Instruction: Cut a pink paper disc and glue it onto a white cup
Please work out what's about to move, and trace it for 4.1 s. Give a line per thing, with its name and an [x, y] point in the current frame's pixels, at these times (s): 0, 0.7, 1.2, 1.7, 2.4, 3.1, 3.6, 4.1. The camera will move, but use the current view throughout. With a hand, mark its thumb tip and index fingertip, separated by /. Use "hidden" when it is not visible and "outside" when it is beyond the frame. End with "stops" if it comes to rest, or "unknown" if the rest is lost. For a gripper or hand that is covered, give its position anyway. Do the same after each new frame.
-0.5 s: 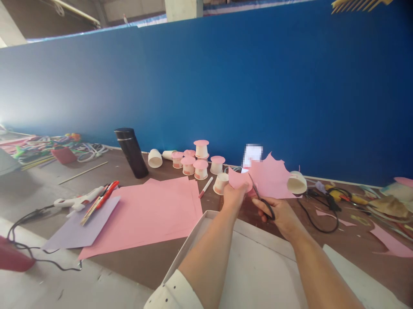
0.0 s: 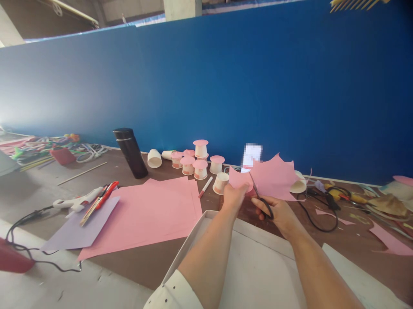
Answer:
right hand: [251, 198]/[257, 210] [252, 198]/[260, 211] [253, 198]/[260, 211] [253, 198]/[259, 210] [250, 198]/[248, 200] [249, 198]/[246, 198] [250, 197]/[247, 199] [251, 199]/[251, 206]

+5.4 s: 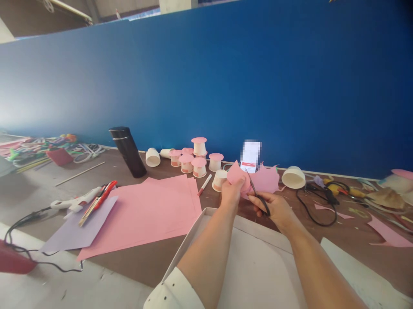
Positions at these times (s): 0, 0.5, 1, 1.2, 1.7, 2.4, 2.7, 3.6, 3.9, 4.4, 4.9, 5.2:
right hand: [248, 196]/[247, 199] [250, 194]/[252, 203] [250, 194]/[253, 204] [249, 195]/[253, 204] [249, 195]/[253, 204] [249, 195]/[247, 197] [250, 193]/[248, 197] [249, 194]/[254, 205] [250, 194]/[255, 205] [250, 195]/[250, 201] [250, 194]/[248, 193] [251, 193]/[249, 194]

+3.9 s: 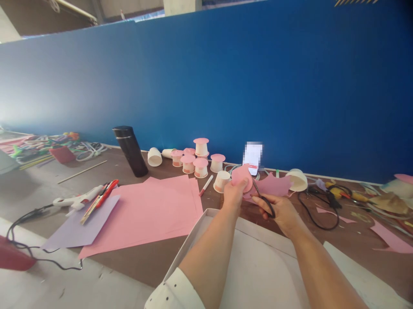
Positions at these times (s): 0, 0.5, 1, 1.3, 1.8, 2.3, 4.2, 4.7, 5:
right hand: [252, 196]/[257, 207] [252, 197]/[252, 202] [253, 196]/[250, 195] [253, 195]/[251, 196] [254, 195]/[253, 199] [254, 196]/[252, 197] stops

